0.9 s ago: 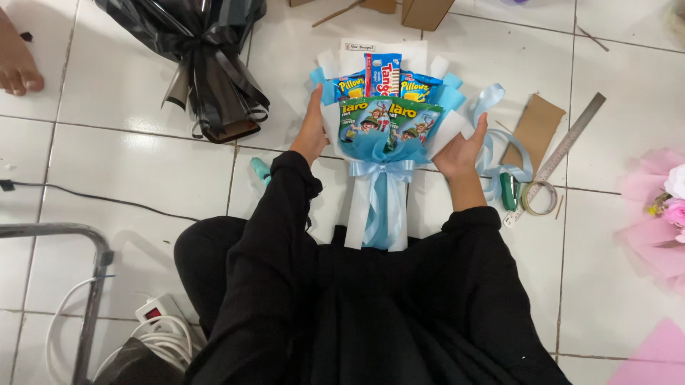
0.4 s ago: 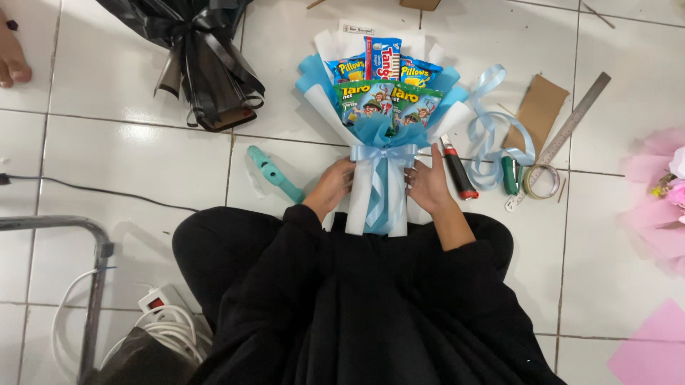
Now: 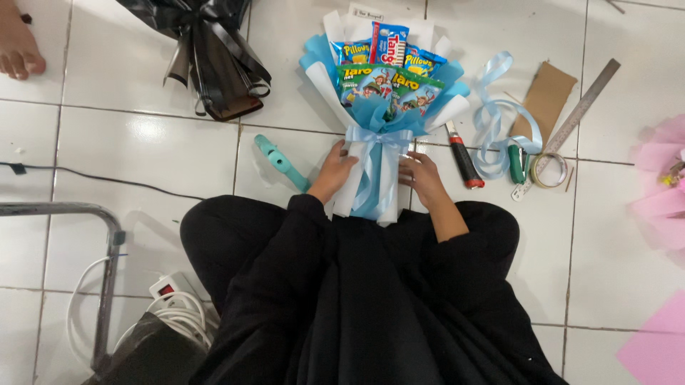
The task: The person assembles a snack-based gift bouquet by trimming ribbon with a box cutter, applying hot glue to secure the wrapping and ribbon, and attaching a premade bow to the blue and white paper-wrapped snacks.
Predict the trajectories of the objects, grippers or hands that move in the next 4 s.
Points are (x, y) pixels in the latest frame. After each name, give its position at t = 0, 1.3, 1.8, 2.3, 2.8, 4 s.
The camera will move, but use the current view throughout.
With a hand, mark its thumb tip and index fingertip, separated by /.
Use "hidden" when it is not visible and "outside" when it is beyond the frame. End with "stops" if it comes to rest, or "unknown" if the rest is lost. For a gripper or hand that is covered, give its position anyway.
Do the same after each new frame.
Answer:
left hand: (357, 155)/(343, 142) (357, 159)/(347, 147) (356, 161)/(352, 155) stops
right hand: (399, 159)/(406, 155) (402, 172)/(408, 167) (393, 172)/(397, 161) (399, 164)/(397, 159) stops

